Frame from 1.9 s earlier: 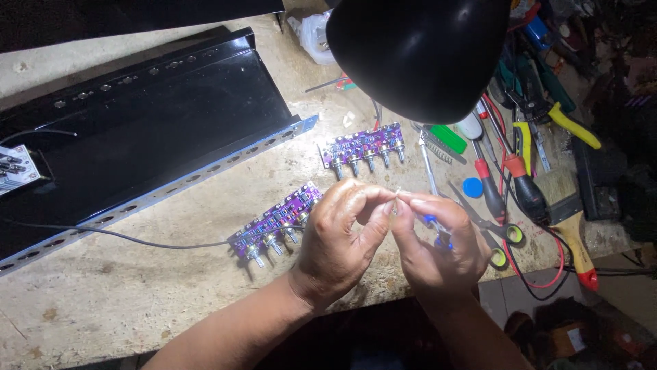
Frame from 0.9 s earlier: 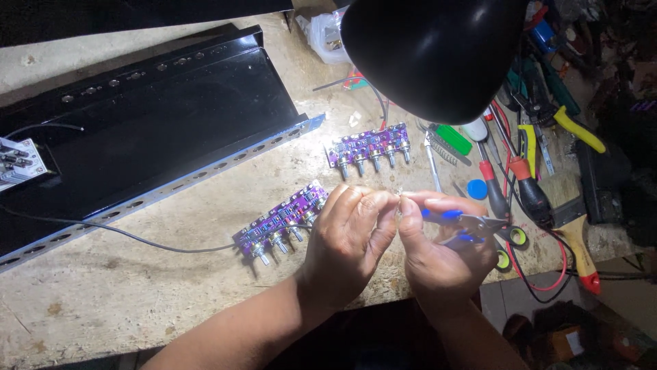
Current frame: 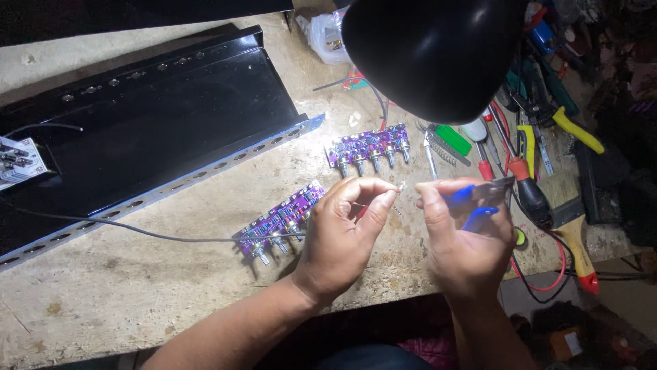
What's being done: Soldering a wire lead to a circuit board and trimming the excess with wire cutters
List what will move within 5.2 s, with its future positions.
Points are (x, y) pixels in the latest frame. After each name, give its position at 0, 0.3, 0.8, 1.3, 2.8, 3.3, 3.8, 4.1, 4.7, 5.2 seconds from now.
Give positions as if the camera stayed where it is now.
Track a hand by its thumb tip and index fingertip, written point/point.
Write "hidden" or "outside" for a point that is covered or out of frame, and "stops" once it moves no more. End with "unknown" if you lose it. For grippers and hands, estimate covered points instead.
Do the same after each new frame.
blue-handled wire cutters: (479, 199) (420, 209) (420, 200) (411, 203) (429, 227) (421, 215) (414, 204) (408, 195) (419, 217) (425, 217)
black cable with red sleeve: (172, 238) (170, 236) (172, 232) (171, 235) (180, 238) (184, 238) (181, 248) stops
left hand: (389, 196)/(392, 197) (380, 186)/(389, 187) (381, 188)/(385, 186) (378, 187)/(385, 187) (380, 193)/(388, 194) (382, 197)/(383, 196) (389, 211)/(366, 199) (393, 215)/(366, 206) (392, 211)/(356, 203) (408, 230)/(383, 182)
right hand: (425, 190)/(438, 187) (410, 214)/(434, 167) (407, 191)/(446, 156) (403, 196)/(427, 159) (409, 231)/(409, 195) (401, 204)/(403, 198) (396, 203)/(397, 202) (402, 208)/(402, 206) (398, 208)/(398, 202) (410, 216)/(411, 215)

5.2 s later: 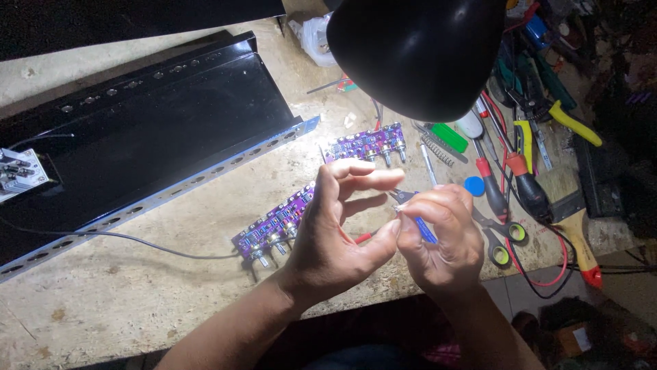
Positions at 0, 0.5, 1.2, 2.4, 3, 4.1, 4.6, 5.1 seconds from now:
blue-handled wire cutters: (419, 215) (422, 206) (428, 214) (418, 207) (460, 216) (427, 228) (438, 229) (432, 233)
black cable with red sleeve: (172, 253) (175, 250) (176, 244) (180, 247) (182, 240) stops
left hand: (401, 228)/(375, 181) (407, 234)/(380, 178) (408, 221)/(403, 215) (377, 195)/(377, 202) (380, 189)/(385, 199) (388, 200)/(385, 201) (408, 223)/(401, 186) (401, 217)/(393, 206)
right hand: (404, 214)/(405, 214) (415, 221)/(412, 217) (415, 216)/(418, 213) (420, 235)/(435, 213) (463, 243)/(473, 237) (431, 257)/(439, 251) (450, 259)/(453, 255) (438, 263)/(440, 254)

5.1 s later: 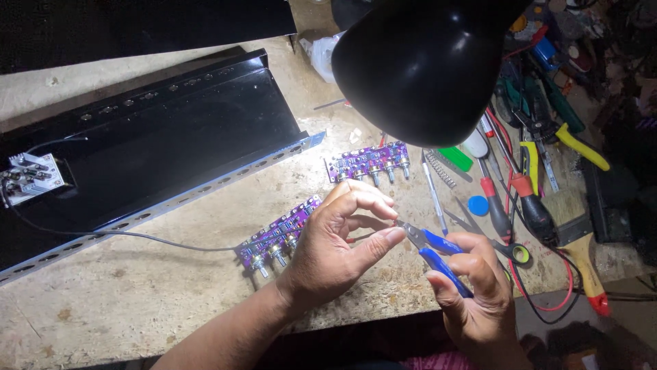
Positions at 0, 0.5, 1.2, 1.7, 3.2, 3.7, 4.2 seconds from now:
left hand: (400, 233)/(392, 222) (396, 237)/(386, 222) (389, 227)/(390, 218) (390, 224)/(390, 216) (385, 213)/(384, 215) (386, 214)/(386, 217) (377, 225)/(380, 224)
right hand: (436, 280)/(439, 271) (447, 285)/(445, 282) (429, 285)/(443, 274) (423, 276)/(446, 265) (426, 277)/(432, 268) (419, 268)/(444, 266) (432, 289)/(434, 285)

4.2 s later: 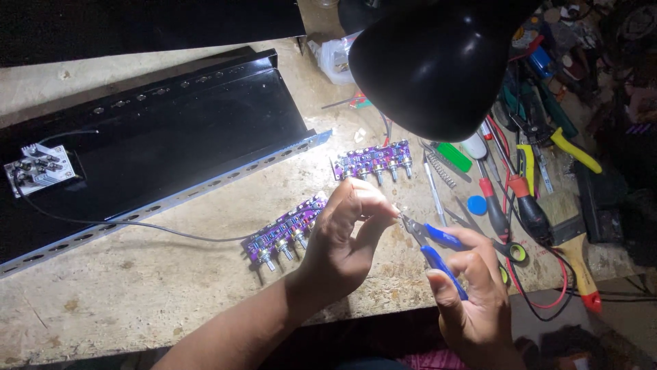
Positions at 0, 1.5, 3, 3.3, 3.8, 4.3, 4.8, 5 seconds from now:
black cable with red sleeve: (191, 236) (223, 223) (221, 222) (224, 218) (222, 227) stops
left hand: (387, 217)/(390, 215) (407, 223)/(393, 223) (398, 227)/(366, 211) (399, 228)/(379, 204) (400, 224)/(396, 209) (402, 230)/(389, 216) stops
right hand: (438, 278)/(438, 277) (453, 274)/(439, 286) (441, 267)/(454, 256) (444, 275)/(456, 266) (455, 269)/(436, 276) (444, 267)/(409, 242) (426, 271)/(411, 242) (433, 268)/(437, 222)

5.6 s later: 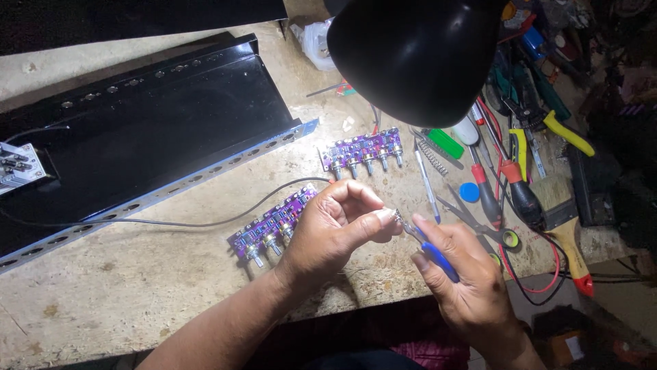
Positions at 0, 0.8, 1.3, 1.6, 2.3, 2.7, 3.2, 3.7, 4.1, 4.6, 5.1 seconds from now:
blue-handled wire cutters: (432, 250) (430, 249) (431, 240) (428, 248) (434, 250) (470, 213) (446, 194) (435, 193) (420, 206) (429, 209) (432, 229)
black cable with red sleeve: (201, 226) (202, 220) (204, 213) (204, 215) (206, 216) (205, 222) (202, 222) (202, 211) (199, 211) (199, 217) (202, 208)
left hand: (390, 218)/(378, 208) (395, 223)/(378, 197) (400, 226)/(380, 198) (396, 219)/(374, 200) (395, 216)/(399, 208) (391, 213)/(400, 199) (390, 211)/(396, 203) (391, 210)/(388, 195) (386, 206)/(382, 199) (379, 200)/(377, 198) (385, 205)/(382, 195)
right hand: (418, 260)/(417, 219) (418, 260)/(415, 220) (420, 254)/(428, 214) (422, 264)/(409, 232) (432, 264)/(416, 236) (435, 230)/(433, 207) (409, 219)/(413, 193) (403, 199)/(414, 181) (395, 205)/(408, 185) (409, 214)/(415, 186) (423, 246)/(418, 203)

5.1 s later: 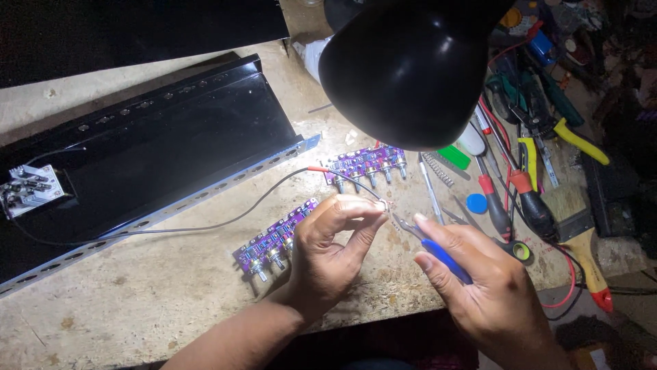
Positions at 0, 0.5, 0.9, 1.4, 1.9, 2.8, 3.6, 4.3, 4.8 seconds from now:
left hand: (383, 222)/(380, 212) (386, 226)/(384, 217) (387, 226)/(383, 221) (388, 226)/(385, 224) (401, 249)/(385, 225) (396, 237)/(396, 230) (398, 236)/(392, 234) (396, 231)/(395, 229) (390, 226)/(387, 222)
right hand: (423, 263)/(417, 219) (424, 260)/(427, 218) (419, 262)/(428, 219) (421, 262)/(427, 220) (424, 266)/(420, 225) (429, 270)/(417, 239) (434, 259)/(435, 221) (431, 251)/(425, 218) (426, 249)/(422, 215)

